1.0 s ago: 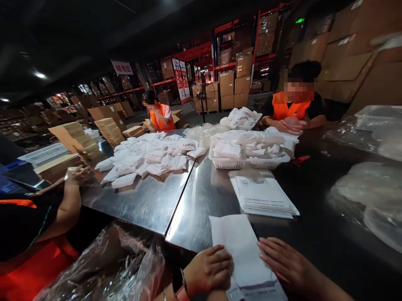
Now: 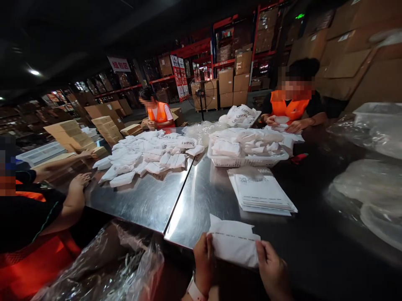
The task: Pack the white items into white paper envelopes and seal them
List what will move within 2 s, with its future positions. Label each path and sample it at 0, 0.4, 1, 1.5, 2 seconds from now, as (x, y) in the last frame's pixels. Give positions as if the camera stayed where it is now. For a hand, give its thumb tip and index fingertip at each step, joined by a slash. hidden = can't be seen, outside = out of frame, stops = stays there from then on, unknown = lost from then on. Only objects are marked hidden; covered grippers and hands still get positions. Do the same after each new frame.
white paper envelope: (234, 242) (233, 245) (248, 233) (242, 249) (185, 168)
left hand: (208, 234)/(213, 247) (208, 229)/(210, 243) (224, 231)/(231, 218) (227, 230)/(228, 222) (194, 194)/(200, 188)
right hand: (258, 243)/(254, 247) (253, 241)/(254, 249) (236, 228)/(228, 216) (251, 236)/(245, 225) unknown

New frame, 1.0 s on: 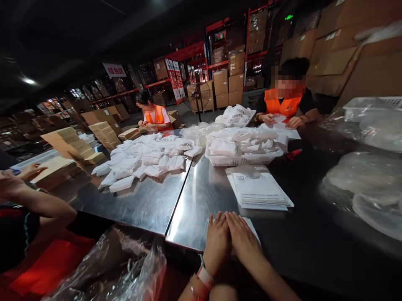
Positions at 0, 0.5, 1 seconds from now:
white paper envelope: (247, 231) (242, 247) (182, 170)
left hand: (224, 231)/(230, 217) (226, 229)/(227, 221) (193, 195)/(199, 189)
right hand: (236, 227)/(227, 215) (250, 234)/(245, 223) unknown

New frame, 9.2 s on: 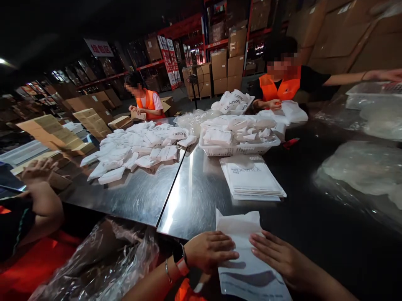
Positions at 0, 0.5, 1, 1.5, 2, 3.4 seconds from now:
white paper envelope: (245, 255) (239, 230) (239, 223) (238, 230) (236, 228) (157, 156)
left hand: (227, 271)/(238, 258) (217, 238)/(225, 235) (213, 226)/(219, 240) (213, 222)/(218, 232) (208, 218)/(213, 228) (156, 165)/(164, 157)
right hand: (266, 263)/(250, 252) (266, 245)/(253, 240) (262, 232)/(263, 246) (262, 226)/(260, 239) (255, 221)/(258, 234) (246, 242)/(245, 222)

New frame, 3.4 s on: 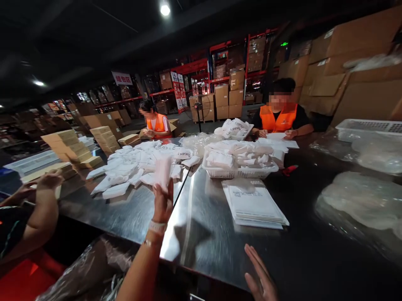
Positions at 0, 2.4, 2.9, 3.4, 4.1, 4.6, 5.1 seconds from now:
white paper envelope: (253, 202) (238, 241) (234, 249) (232, 251) (232, 253) (235, 260) (241, 267)
left hand: (161, 183)/(169, 175) (247, 274)/(253, 267) (219, 275)/(238, 265) (220, 278)/(212, 291) (217, 273)/(213, 287) (217, 274)/(217, 286) (208, 273)/(218, 260)

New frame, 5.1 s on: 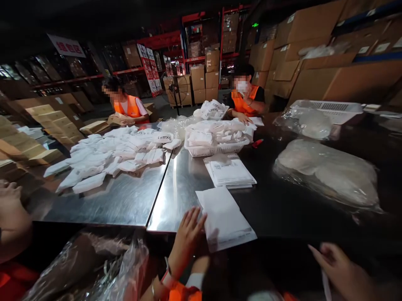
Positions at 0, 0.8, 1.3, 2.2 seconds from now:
white paper envelope: (224, 217) (221, 218) (220, 216) (217, 213)
left hand: (198, 230)/(206, 218) (211, 233)/(220, 226) (205, 225)/(212, 227) (199, 213)/(203, 224)

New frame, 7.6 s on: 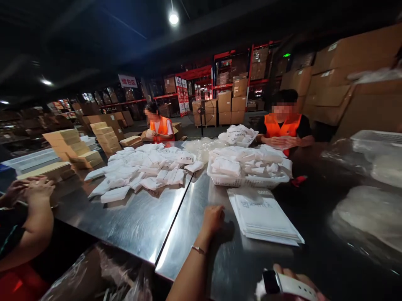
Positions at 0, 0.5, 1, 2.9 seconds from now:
left hand: (219, 213)/(224, 211) (223, 224)/(230, 220) (233, 249)/(237, 247) unknown

